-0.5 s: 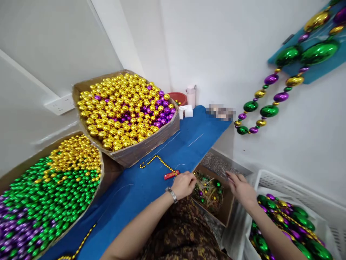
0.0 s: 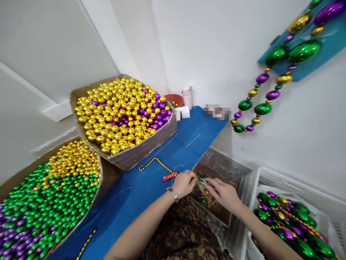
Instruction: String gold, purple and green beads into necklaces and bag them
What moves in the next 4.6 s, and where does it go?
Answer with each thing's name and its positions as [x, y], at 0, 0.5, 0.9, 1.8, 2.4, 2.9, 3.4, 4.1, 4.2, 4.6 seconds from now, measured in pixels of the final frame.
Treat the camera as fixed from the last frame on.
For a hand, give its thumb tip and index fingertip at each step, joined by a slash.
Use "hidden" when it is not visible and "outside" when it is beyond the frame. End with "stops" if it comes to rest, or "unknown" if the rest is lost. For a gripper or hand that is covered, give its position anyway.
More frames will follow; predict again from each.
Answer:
pink thread snips: [207, 183] [207, 179] [201, 175] [215, 171] [189, 162] stops
short gold bead strand with thread: [157, 159] [157, 160] [157, 159] [154, 161] [153, 161] [150, 161] stops
long beading needle: [193, 140] [193, 140] [193, 140] [193, 140] [195, 138] [167, 169] [156, 182] stops
left hand: [194, 178]/[196, 180] [189, 174]/[191, 177] [183, 172]/[185, 175] [146, 168]/[148, 169] [147, 174]/[150, 176] [145, 179]/[149, 181] [144, 183]/[149, 186] stops
right hand: [207, 185]/[204, 180] [204, 180]/[201, 175] [199, 175]/[196, 172] [207, 170]/[210, 172] [187, 150]/[187, 146] [167, 171]/[164, 168] [156, 186]/[152, 184] stops

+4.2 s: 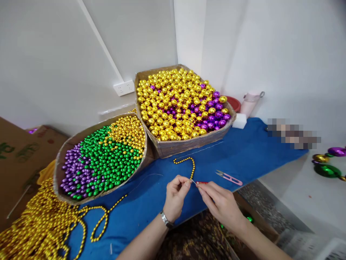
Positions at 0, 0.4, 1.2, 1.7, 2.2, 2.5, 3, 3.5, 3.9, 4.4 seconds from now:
short gold bead strand with thread: [191, 158] [191, 158] [191, 158] [191, 158] [191, 159] [190, 160] [203, 150] [208, 158] stops
long beading needle: [198, 185] [198, 186] [197, 185] [197, 186] [199, 186] [204, 191] [212, 103] [170, 136] [148, 166] [148, 179]
left hand: [189, 181]/[191, 185] [190, 181]/[193, 185] [189, 180]/[190, 183] [190, 181]/[191, 183] [192, 181]/[192, 182] [188, 170]/[188, 175] [168, 163]/[169, 166] [142, 172]/[147, 169] [113, 166]/[116, 163] [122, 170]/[127, 167]
right hand: [202, 190]/[195, 186] [201, 190]/[194, 187] [201, 191]/[195, 186] [201, 190]/[194, 187] [196, 190]/[191, 189] [194, 182]/[188, 176] [205, 97]/[205, 106] [169, 137]/[167, 136] [160, 177]/[152, 172] [158, 185]/[152, 183]

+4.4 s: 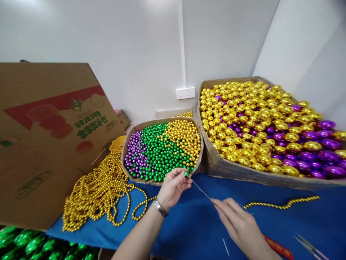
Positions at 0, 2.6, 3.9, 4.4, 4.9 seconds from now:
gold oval bead: hidden hidden hidden [302, 132] [184, 167]
purple oval bead: hidden hidden hidden [306, 118] [175, 155]
left hand: [185, 172]/[187, 171] [308, 172]/[326, 160] [292, 160]/[304, 155] [291, 138]/[301, 129] [182, 172]/[181, 157]

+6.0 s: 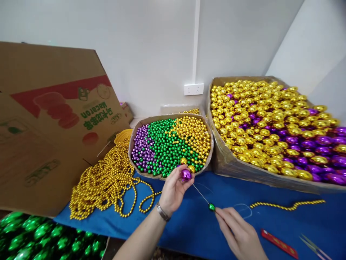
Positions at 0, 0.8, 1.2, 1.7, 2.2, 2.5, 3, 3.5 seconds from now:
small green bead: [211, 207] [212, 215] [217, 212] [217, 206] [214, 208] stops
gold oval bead: [191, 169] [191, 169] [193, 168] [192, 167] [190, 172] [190, 173] [198, 182] [197, 183]
purple oval bead: [186, 175] [171, 165] [168, 165] stops
left hand: [181, 170]/[185, 166] [181, 167]/[179, 161] [194, 173]/[196, 163] [188, 163]/[191, 159] [186, 169]/[187, 167] [185, 169]/[187, 168] [196, 183]/[196, 176] [195, 184]/[195, 177]
right hand: [220, 218]/[211, 208] [223, 226]/[214, 220] [226, 224]/[218, 215] [225, 216]/[217, 207] [222, 219]/[213, 210] [223, 221]/[214, 212] [222, 217]/[214, 209] [222, 217]/[214, 210]

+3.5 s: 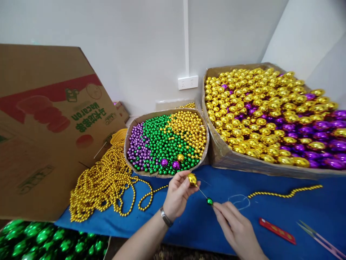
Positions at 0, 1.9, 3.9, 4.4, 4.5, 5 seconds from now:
long beading needle: [204, 195] [198, 194] [185, 196] [174, 206] [174, 207] [187, 193]
gold oval bead: [192, 179] [199, 195] [202, 198] hidden hidden hidden
small purple bead: hidden [156, 156] [194, 197] hidden hidden hidden
left hand: [189, 180]/[189, 173] [154, 153]/[155, 150] [172, 192]/[174, 194] [164, 202]/[169, 202] [164, 207]/[171, 204] [102, 236]/[103, 240]
right hand: [218, 211]/[210, 204] [213, 215]/[206, 205] [202, 192]/[198, 184] unknown

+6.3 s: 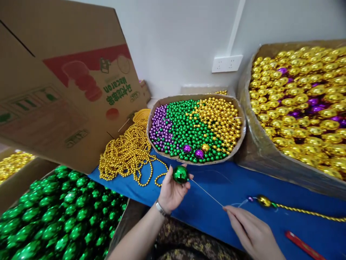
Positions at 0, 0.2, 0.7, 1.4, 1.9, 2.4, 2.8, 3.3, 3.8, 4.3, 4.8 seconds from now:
long beading needle: [208, 194] [208, 196] [209, 200] [213, 201] [214, 202] [217, 190] [225, 189] [241, 186] [231, 186] [229, 187] [226, 199]
large green oval bead: [180, 175] [180, 175] [195, 189] [199, 192] [201, 193] [217, 190] [225, 188] [240, 186] [230, 186] [228, 187] [225, 199]
small gold bead: hidden hidden hidden hidden hidden hidden hidden [232, 150] [219, 166] [215, 169] hidden
left hand: [175, 167]/[187, 167] [172, 166]/[186, 167] [198, 196]/[198, 176] [204, 205]/[202, 178] [207, 205]/[205, 178] [203, 172]/[205, 161] [227, 146]/[230, 146] [234, 148]/[235, 146] [218, 164]/[216, 163] [222, 174]/[214, 167] [221, 188]/[218, 189]
right hand: [233, 217]/[224, 209] [231, 218]/[221, 210] [224, 212]/[216, 207] [225, 212]/[219, 208] [227, 214]/[219, 209] [236, 211]/[229, 206] [245, 212]/[236, 206] [260, 214]/[249, 206] [253, 214]/[243, 206] [250, 214]/[241, 205] [235, 204]/[231, 194]

